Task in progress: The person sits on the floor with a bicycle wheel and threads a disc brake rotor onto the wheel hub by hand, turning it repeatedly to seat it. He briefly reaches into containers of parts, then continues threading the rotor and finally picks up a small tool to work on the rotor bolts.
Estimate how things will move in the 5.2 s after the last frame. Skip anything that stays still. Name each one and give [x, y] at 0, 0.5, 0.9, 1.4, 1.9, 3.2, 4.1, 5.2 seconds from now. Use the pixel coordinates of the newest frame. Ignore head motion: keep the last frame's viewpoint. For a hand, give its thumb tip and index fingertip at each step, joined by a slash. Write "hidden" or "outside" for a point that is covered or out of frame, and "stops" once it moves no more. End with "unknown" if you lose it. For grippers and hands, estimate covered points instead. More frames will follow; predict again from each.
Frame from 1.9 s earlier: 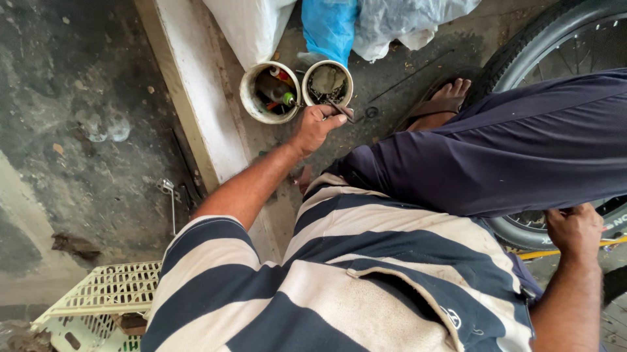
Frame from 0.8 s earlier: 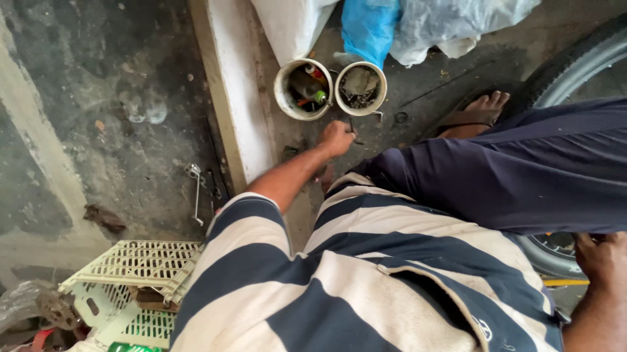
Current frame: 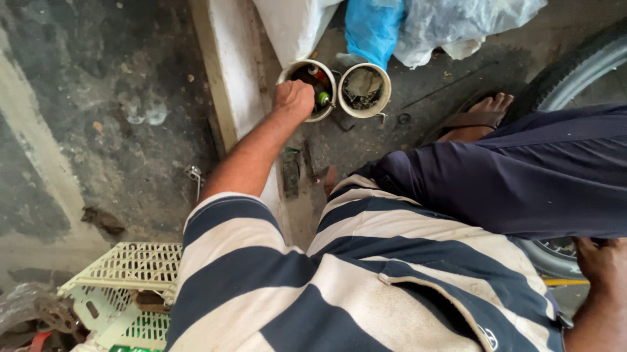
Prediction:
small silver hex key: hidden hidden hidden [498, 8] outside outside outside outside
left hand: [305, 94]/[305, 97] [324, 95]/[324, 95] [342, 79]/[342, 82] [470, 3]/[465, 1] outside outside outside outside
right hand: [571, 225]/[580, 226] [610, 220]/[622, 229] outside outside outside outside outside outside

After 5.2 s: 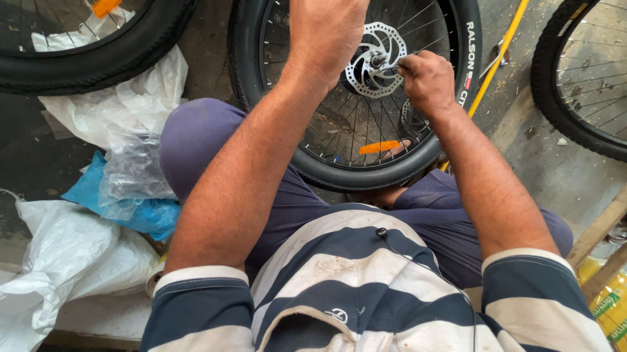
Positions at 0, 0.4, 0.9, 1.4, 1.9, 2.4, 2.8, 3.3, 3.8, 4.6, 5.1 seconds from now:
left hand: outside/[361, 7] outside/[361, 6] outside/[367, 11] outside/[368, 14] [366, 2]/[368, 13] outside/[369, 8] outside/[373, 6] [368, 1]/[372, 12] outside/[374, 0] outside/[379, 7] outside/[379, 11]
right hand: [397, 66]/[399, 64] [383, 73]/[395, 62] [395, 56]/[402, 60] [397, 56]/[405, 47] [389, 62]/[401, 67] [393, 74]/[403, 70] [398, 60]/[404, 44] [383, 64]/[399, 67] [399, 72]/[412, 66] [392, 64]/[414, 72] [412, 64]/[408, 52]

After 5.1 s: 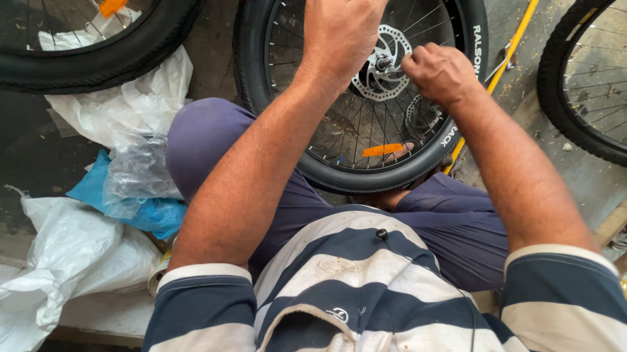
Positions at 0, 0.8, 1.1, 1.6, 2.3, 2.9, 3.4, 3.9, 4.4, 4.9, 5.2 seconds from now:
small silver hex key: [395, 68] [394, 72] [396, 67] [394, 72] [389, 84] [388, 73] [392, 75] [390, 55] hidden hidden hidden
left hand: [376, 3]/[378, 15] outside/[373, 27] outside/[379, 12] [377, 4]/[379, 16] [373, 19]/[376, 28] [369, 23]/[372, 21] outside/[365, 37] outside/[363, 36] outside/[365, 35] outside/[365, 40] outside/[363, 45]
right hand: [412, 68]/[408, 57] [404, 81]/[408, 75] [400, 55]/[407, 67] [414, 76]/[413, 72] [389, 93]/[406, 80] [383, 78]/[406, 79] [407, 66]/[400, 66] [396, 51]/[395, 57] [389, 62]/[387, 55] [378, 66]/[390, 57] [385, 66]/[382, 63]

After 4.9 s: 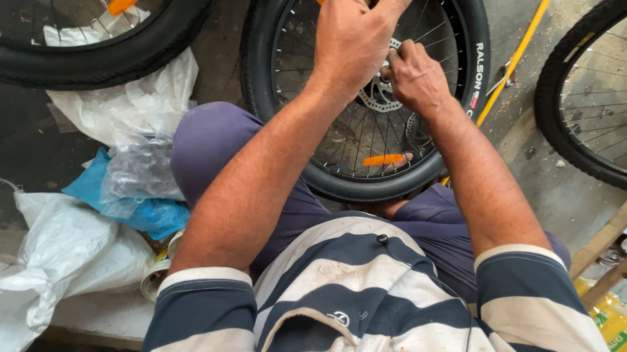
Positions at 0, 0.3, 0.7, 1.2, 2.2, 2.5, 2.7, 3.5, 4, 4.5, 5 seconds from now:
small silver hex key: hidden hidden [395, 72] [389, 76] [386, 84] [387, 86] [387, 87] [388, 80] [389, 75] [387, 73] [391, 69]
left hand: outside/[375, 35] outside/[373, 41] outside/[375, 40] [395, 8]/[405, 12] [396, 18]/[403, 20] [396, 21]/[403, 24] [393, 21]/[401, 23] [394, 30]/[394, 33] [394, 17]/[397, 23] stops
right hand: [383, 69]/[396, 60] [390, 69]/[387, 65] [394, 59]/[402, 52] [397, 64]/[401, 60] [401, 82]/[399, 83] [387, 74]/[393, 71] [383, 89]/[391, 82] [388, 97]/[386, 90] [398, 77]/[395, 73] [385, 78]/[390, 68] [393, 62]/[400, 55]

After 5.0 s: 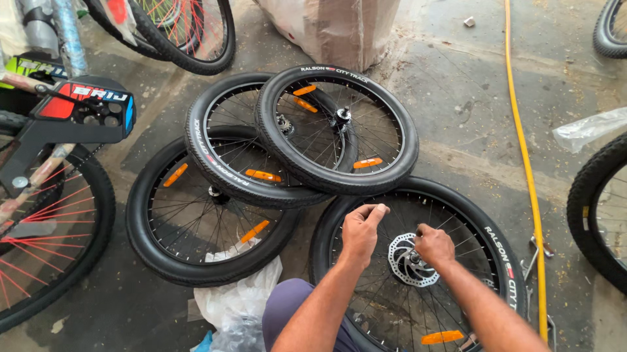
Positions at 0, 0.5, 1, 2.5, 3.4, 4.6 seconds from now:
small silver hex key: [416, 243] hidden hidden hidden [424, 277] [438, 287]
left hand: [382, 207]/[387, 210] [382, 208]/[387, 211] [382, 228]/[387, 229] [385, 231]/[391, 233] [389, 239]/[395, 240] [391, 246]/[397, 245]
right hand: [416, 239]/[420, 233] [418, 244]/[417, 238] [427, 273]/[430, 274] [427, 271]/[429, 269] [432, 280]/[434, 275] [441, 283]/[442, 283]

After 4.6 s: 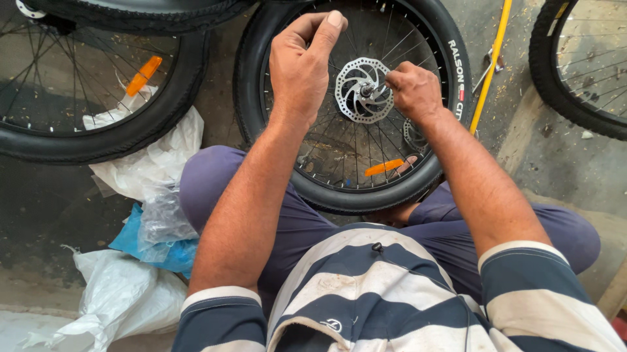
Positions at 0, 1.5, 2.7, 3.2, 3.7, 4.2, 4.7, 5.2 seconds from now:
small silver hex key: [383, 87] [381, 70] [374, 75] [381, 76] [379, 81] [375, 86] [373, 81] [382, 85]
left hand: [335, 19]/[344, 20] outside/[340, 3] [333, 3]/[341, 8] [335, 6]/[340, 11] [334, 11]/[342, 15] [332, 15]/[341, 18] [336, 15]/[343, 19] [332, 21]/[339, 22]
right hand: [386, 82]/[388, 83] [385, 53]/[391, 52] [376, 58]/[387, 63] [383, 63]/[388, 66] [390, 79]/[387, 76] [371, 87]/[381, 83] [390, 59]/[393, 49] [394, 87]/[394, 85]

